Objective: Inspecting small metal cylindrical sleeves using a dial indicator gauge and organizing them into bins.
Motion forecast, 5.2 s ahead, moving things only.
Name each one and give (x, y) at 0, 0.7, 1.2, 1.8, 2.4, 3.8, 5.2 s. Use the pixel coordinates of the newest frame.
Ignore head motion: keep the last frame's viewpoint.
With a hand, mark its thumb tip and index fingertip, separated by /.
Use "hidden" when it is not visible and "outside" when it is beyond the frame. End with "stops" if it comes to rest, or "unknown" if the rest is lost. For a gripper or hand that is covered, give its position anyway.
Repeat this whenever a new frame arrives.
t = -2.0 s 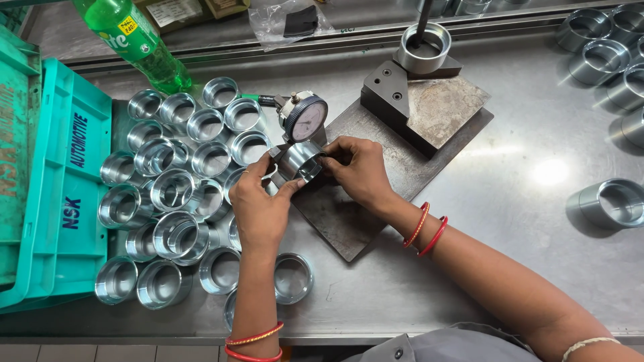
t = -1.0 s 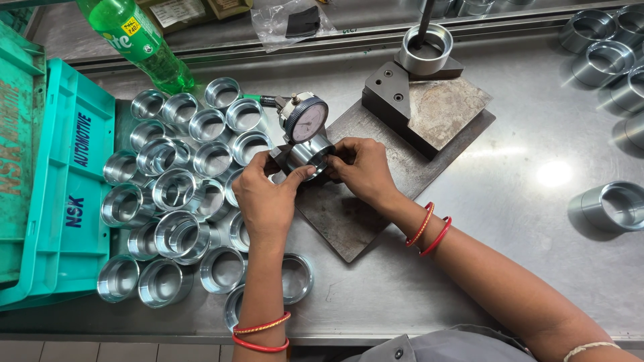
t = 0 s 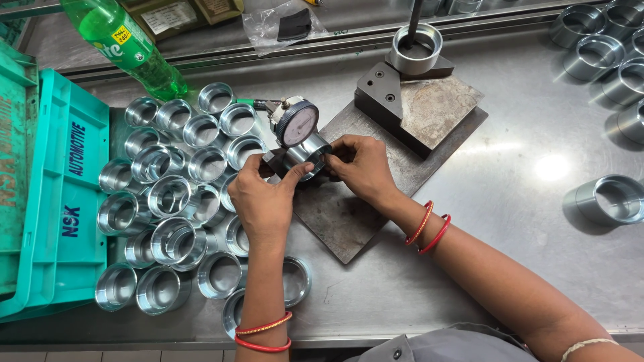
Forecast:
shiny metal sleeve: (305, 157) (308, 215) (222, 219) (218, 186) stops
shiny metal sleeve: (608, 200) (608, 200) (608, 200) (608, 200) (527, 199) (302, 168) (312, 161)
left hand: (313, 165)/(280, 168) (215, 215)/(176, 198) (203, 223)/(178, 194) (213, 223)/(187, 189) (317, 215)/(308, 199) (302, 189)/(273, 161) (318, 175)/(276, 168)
right hand: (327, 155)/(326, 153) (322, 196)/(320, 189) (238, 214)/(236, 196) (353, 230)/(347, 212) (518, 220)/(525, 212) (326, 166)/(321, 158) (333, 160)/(327, 149)

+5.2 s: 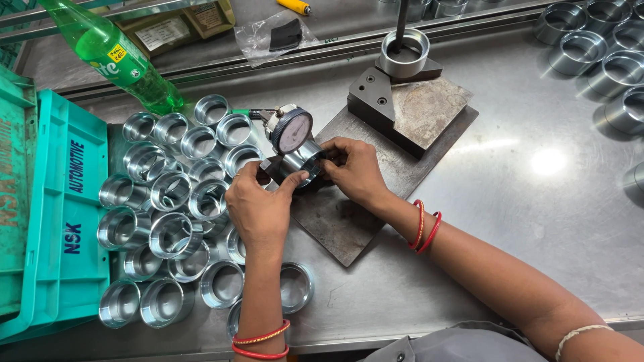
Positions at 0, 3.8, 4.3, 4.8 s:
shiny metal sleeve: (303, 163) (224, 215) stops
shiny metal sleeve: hidden (496, 138) (408, 223) (306, 200)
shiny metal sleeve: hidden (539, 158) (541, 186) (541, 186)
shiny metal sleeve: hidden (597, 194) (592, 215) (592, 215)
shiny metal sleeve: hidden (568, 111) (549, 141) (549, 141)
shiny metal sleeve: hidden (603, 147) (599, 168) (599, 168)
right hand: (324, 161)/(317, 151) (483, 179)/(498, 149) (420, 247)/(416, 233) (333, 203)/(313, 171)

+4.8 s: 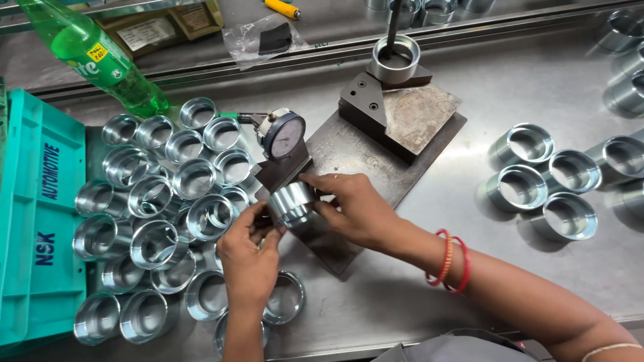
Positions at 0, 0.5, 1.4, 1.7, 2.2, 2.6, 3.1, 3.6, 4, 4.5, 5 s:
shiny metal sleeve: (293, 203) (283, 188) (291, 177) (292, 176) (295, 174) (296, 173) (296, 173) (298, 171) (298, 169) (263, 270) (208, 267)
left hand: (282, 229)/(271, 203) (275, 211)/(259, 188) (294, 193)/(256, 166) (295, 188)/(264, 170) (299, 184)/(267, 174) (299, 183)/(267, 174) (300, 182)/(268, 175) (303, 179)/(268, 175) (306, 182)/(264, 176) (248, 316)/(213, 299) (252, 309)/(213, 297)
right hand: (320, 206)/(300, 175) (306, 182)/(297, 167) (310, 176)/(308, 170) (311, 176)/(308, 168) (313, 177)/(310, 170) (312, 177)/(311, 170) (312, 177)/(311, 169) (316, 171)/(314, 158) (318, 164)/(314, 153) (275, 255)/(279, 249) (241, 259)/(248, 241)

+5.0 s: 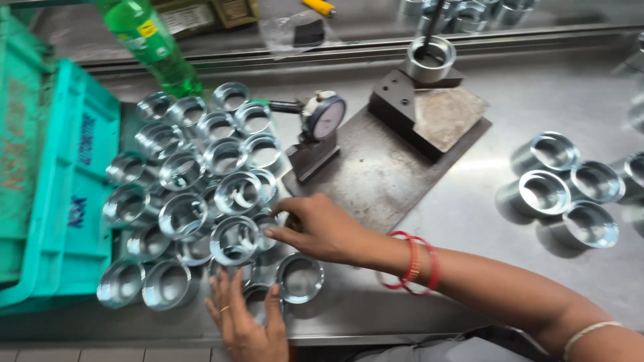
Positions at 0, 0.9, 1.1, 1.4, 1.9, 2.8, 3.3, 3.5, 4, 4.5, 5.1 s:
shiny metal sleeve: (538, 194) (411, 218) (351, 207) (313, 178) (311, 168) (320, 161) (321, 161) (321, 160) (321, 158) (323, 156) (335, 177)
left hand: (279, 285)/(241, 271) (376, 241)/(367, 200) (353, 230)/(345, 204) (314, 199)/(300, 178) (313, 188)/(284, 158) (330, 172)/(294, 159) (333, 171)/(291, 160) (333, 170)/(290, 160) (334, 168)/(292, 163) (337, 167)/(290, 163) (308, 189)/(263, 171)
right hand: (274, 234)/(279, 218) (425, 234)/(414, 217) (372, 219)/(359, 195) (335, 172)/(331, 160) (334, 164)/(332, 160) (339, 161)/(337, 159) (342, 162)/(338, 159) (342, 161)/(339, 158) (343, 158)/(339, 154) (342, 158)/(338, 152) (351, 172)/(344, 162)

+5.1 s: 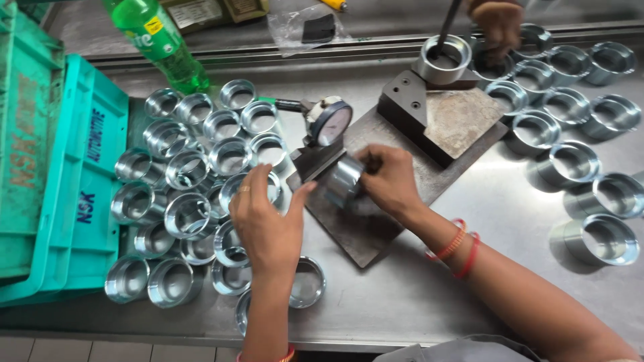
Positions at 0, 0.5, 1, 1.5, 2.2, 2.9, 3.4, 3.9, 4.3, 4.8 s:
shiny metal sleeve: (342, 179) (273, 244) (239, 222) (248, 204) stops
shiny metal sleeve: (602, 240) (602, 240) (602, 240) (602, 240) (426, 212) (318, 173) (325, 165) (328, 163) (331, 162) (335, 159)
left hand: (313, 191)/(268, 172) (241, 229)/(231, 205) (248, 231)/(221, 203) (249, 223)/(220, 202) (359, 229)/(347, 192) (315, 193)/(297, 170) (335, 179)/(297, 150) (339, 174)/(299, 159) (342, 171)/(300, 161) (347, 169)/(305, 164)
right hand: (359, 174)/(351, 163) (299, 226)/(302, 220) (267, 205)/(271, 195) (455, 212)/(461, 192) (428, 239)/(424, 216) (341, 169)/(334, 159) (344, 163)/(341, 152) (348, 161)/(343, 150) (351, 161)/(344, 150) (352, 155)/(347, 141)

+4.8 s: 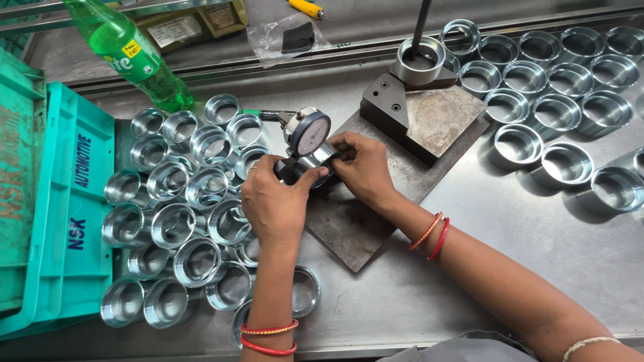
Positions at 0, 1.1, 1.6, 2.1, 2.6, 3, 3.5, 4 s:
shiny metal sleeve: (316, 163) (243, 240) (235, 242) stops
shiny metal sleeve: (516, 147) (516, 147) (525, 130) (478, 215) (318, 197) (303, 181) (314, 171) (319, 168)
left hand: (328, 172)/(287, 170) (217, 226)/(211, 213) (244, 225)/(223, 214) (343, 232)/(330, 206) (311, 221)/(299, 196) (300, 202)/(283, 178) (318, 188)/(282, 167) (321, 182)/(288, 173)
right hand: (335, 158)/(328, 144) (253, 227)/(256, 210) (497, 153)/(505, 137) (459, 233)/(456, 219) (337, 189)/(323, 167) (328, 173)/(320, 163) (334, 169)/(327, 159) (335, 169)/(329, 159)

